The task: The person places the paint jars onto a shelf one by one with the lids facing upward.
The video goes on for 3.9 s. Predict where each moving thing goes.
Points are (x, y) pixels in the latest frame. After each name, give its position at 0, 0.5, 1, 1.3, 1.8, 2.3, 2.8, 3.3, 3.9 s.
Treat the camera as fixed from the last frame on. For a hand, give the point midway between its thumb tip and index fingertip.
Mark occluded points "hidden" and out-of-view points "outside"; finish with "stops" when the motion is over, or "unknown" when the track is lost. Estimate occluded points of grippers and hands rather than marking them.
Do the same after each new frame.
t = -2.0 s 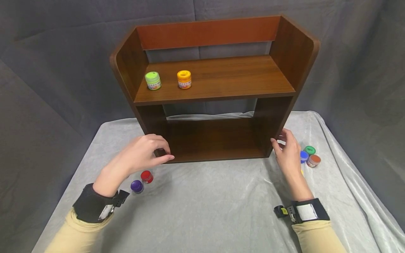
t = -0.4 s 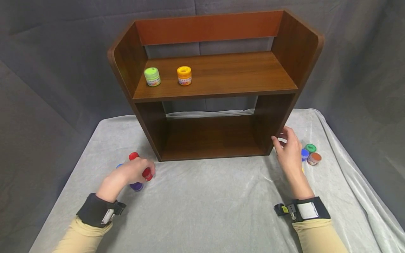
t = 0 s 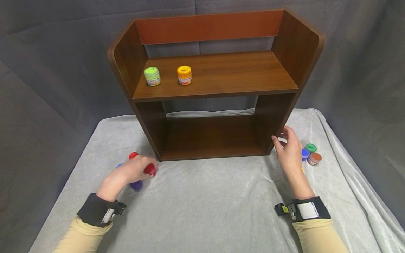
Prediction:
red paint jar: (151, 169) (160, 165) (168, 159) (171, 155) (174, 151) (177, 151) (178, 144) (178, 143) hidden
left hand: (158, 171) (167, 163) (173, 158) (175, 155) (177, 151) (181, 152) (181, 145) (182, 144) unknown

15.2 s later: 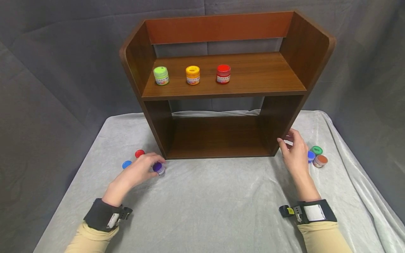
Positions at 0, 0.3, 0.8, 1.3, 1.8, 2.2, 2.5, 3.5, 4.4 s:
purple paint jar: (159, 169) (160, 168) (162, 169) (163, 170) (163, 170) (163, 170) (163, 171) (174, 162) (190, 145)
left hand: (166, 167) (166, 168) (168, 167) (169, 168) (168, 169) (169, 169) (169, 169) (179, 162) (193, 147)

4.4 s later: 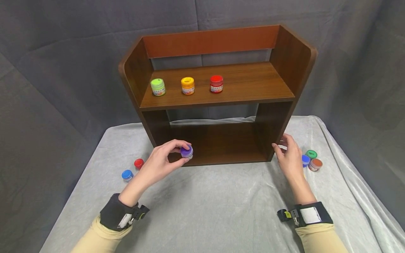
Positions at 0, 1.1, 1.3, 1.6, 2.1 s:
purple paint jar: (187, 152) (199, 137) (202, 135) (207, 129) hidden
left hand: (190, 153) (203, 139) (205, 136) (210, 131) unknown

